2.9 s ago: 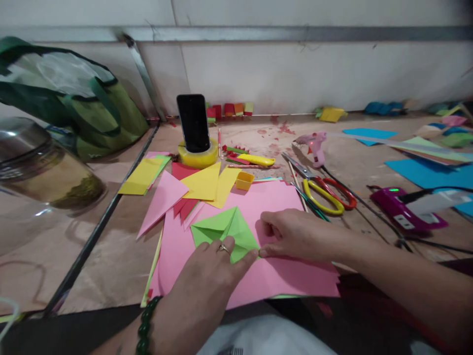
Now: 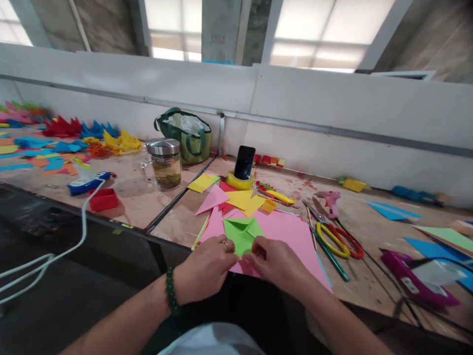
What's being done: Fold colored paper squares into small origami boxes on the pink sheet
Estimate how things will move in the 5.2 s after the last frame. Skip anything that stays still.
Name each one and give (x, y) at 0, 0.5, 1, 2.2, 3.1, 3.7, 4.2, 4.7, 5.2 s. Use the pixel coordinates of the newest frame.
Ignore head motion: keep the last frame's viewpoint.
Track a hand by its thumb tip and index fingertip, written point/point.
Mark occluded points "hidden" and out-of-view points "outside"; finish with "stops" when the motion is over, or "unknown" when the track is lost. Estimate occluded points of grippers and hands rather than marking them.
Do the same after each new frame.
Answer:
green origami paper: (243, 235) (242, 238) (243, 238) (245, 236) (265, 176) (261, 192) (262, 203) (258, 194) (258, 194)
left hand: (228, 265)/(236, 271) (217, 268)/(235, 268) (218, 269)/(237, 267) (240, 258)/(237, 256) (250, 189)/(246, 158) (255, 199)/(258, 200) (257, 206)/(262, 201) (255, 196)/(258, 199) (254, 194)/(258, 191)
right hand: (250, 255)/(253, 257) (260, 254)/(272, 262) (260, 251)/(273, 258) (273, 263)/(259, 256) (284, 192)/(276, 186) (265, 202)/(276, 177) (262, 213)/(259, 199) (268, 203)/(262, 199) (270, 196)/(267, 192)

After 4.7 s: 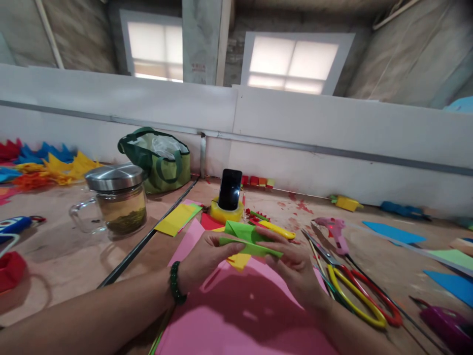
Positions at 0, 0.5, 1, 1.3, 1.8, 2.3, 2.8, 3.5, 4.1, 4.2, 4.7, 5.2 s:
green origami paper: (250, 241) (250, 241) (249, 242) (250, 241) (252, 243) (249, 242) (249, 241) (251, 246) stops
left hand: (246, 248)/(250, 248) (244, 243)/(249, 233) (247, 248)/(252, 248) (251, 258)/(254, 257) (247, 248)/(252, 246) (246, 250)/(244, 228) (246, 249)/(245, 244) (245, 242)/(245, 253) (243, 242)/(243, 254) (241, 243)/(244, 253) (234, 241)/(241, 242) (238, 229)/(241, 239)
right hand: (265, 255)/(256, 249) (267, 244)/(261, 236) (263, 248)/(256, 241) (256, 257)/(255, 252) (262, 250)/(257, 249) (261, 245)/(257, 240) (257, 249)/(255, 248) (258, 254)/(255, 250) (259, 254)/(256, 251) (260, 255)/(254, 248) (260, 264)/(251, 247) (257, 263)/(250, 246)

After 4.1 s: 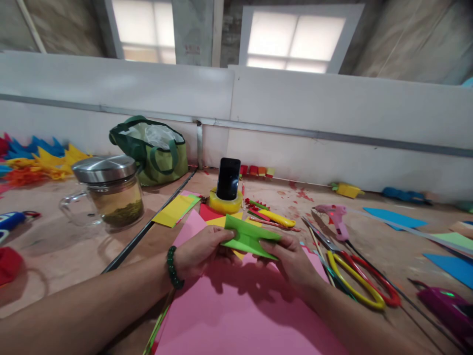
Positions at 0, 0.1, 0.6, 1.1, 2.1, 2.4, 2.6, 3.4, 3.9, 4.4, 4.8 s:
green origami paper: (251, 238) (251, 237) (248, 241) (248, 237) (252, 250) (255, 252) (257, 255) (260, 261) stops
left hand: (242, 231)/(242, 243) (240, 232)/(243, 242) (232, 230)/(240, 231) (236, 218)/(239, 228) (248, 248)/(257, 253) (248, 251)/(263, 247) (247, 255)/(266, 246) (244, 265)/(270, 249) (247, 265)/(267, 252) (245, 268)/(271, 252) (245, 271)/(272, 256)
right hand: (259, 242)/(255, 240) (259, 243)/(253, 236) (259, 252)/(250, 235) (257, 251)/(249, 234) (244, 264)/(244, 269) (245, 266)/(242, 269) (245, 266)/(242, 270) (266, 263)/(262, 256) stops

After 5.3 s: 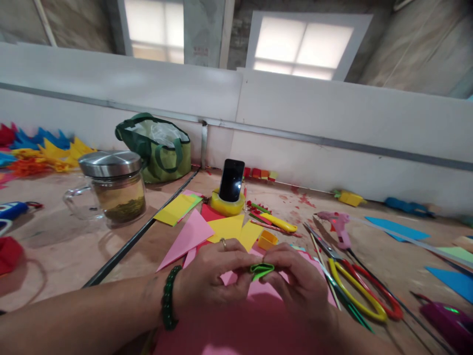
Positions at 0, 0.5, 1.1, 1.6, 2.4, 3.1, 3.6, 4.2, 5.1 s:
green origami paper: (262, 271) (256, 284) (260, 279) (252, 296) (252, 287) (260, 273) (264, 257) (245, 288) (247, 255)
left hand: (247, 271)/(266, 266) (258, 279)/(256, 284) (261, 279)/(267, 286) (257, 267)/(259, 284) (270, 275)/(263, 292) (270, 294)/(265, 305) (255, 294)/(262, 294) (259, 270)/(241, 287) (256, 252)/(254, 256)
right hand: (266, 274)/(264, 269) (262, 275)/(266, 283) (264, 264)/(270, 273) (265, 263)/(270, 274) (261, 249)/(266, 262) (277, 237)/(279, 249) (284, 227)/(283, 236) (256, 255)/(260, 264) (272, 253)/(270, 258)

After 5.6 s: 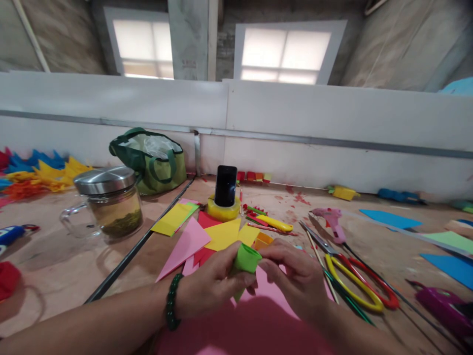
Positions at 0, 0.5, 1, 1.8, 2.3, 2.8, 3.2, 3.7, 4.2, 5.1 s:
green origami paper: (248, 262) (248, 269) (250, 276) (247, 267) (245, 270) (241, 275) (237, 279) (238, 281) (245, 292) (245, 288)
left hand: (257, 278)/(253, 273) (257, 289)/(253, 274) (256, 296)/(253, 284) (257, 265)/(255, 272) (256, 261)/(253, 275) (259, 266)/(253, 275) (257, 272)/(250, 278) (253, 277)/(247, 274) (248, 303)/(256, 284) outside/(247, 317)
right hand: (261, 261)/(257, 261) (259, 266)/(251, 255) (256, 262)/(256, 271) (264, 251)/(254, 252) (260, 256)/(261, 272) (257, 257)/(262, 270) (253, 248)/(263, 266) (251, 260)/(267, 274) (257, 269)/(268, 281) (259, 264)/(261, 268)

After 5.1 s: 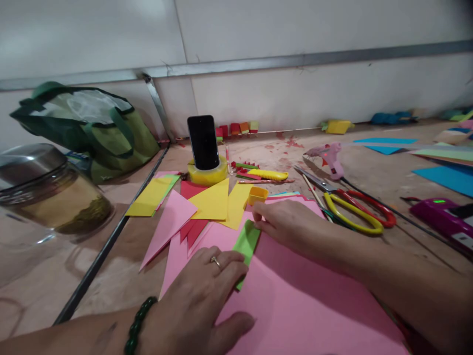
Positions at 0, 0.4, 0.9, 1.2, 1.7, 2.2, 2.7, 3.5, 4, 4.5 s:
green origami paper: (245, 248) (244, 251) (243, 251) (243, 253) (240, 256) (242, 256) (239, 267) (243, 251) (241, 257) (231, 259)
left hand: (248, 315)/(251, 277) (244, 314)/(251, 277) (248, 316)/(250, 273) (248, 321)/(249, 278) (245, 337)/(236, 293) (246, 326)/(237, 287) (242, 320)/(236, 293) (248, 330)/(233, 289) (244, 331)/(235, 292) (248, 333)/(240, 288)
right hand: (257, 221)/(260, 224) (243, 242)/(257, 234) (244, 219)/(254, 223) (237, 225)/(251, 219) (237, 226)/(251, 223) (236, 230)/(255, 234) (232, 250)/(245, 250) (256, 227)/(274, 227) (235, 239)/(252, 240) (230, 274)/(250, 263)

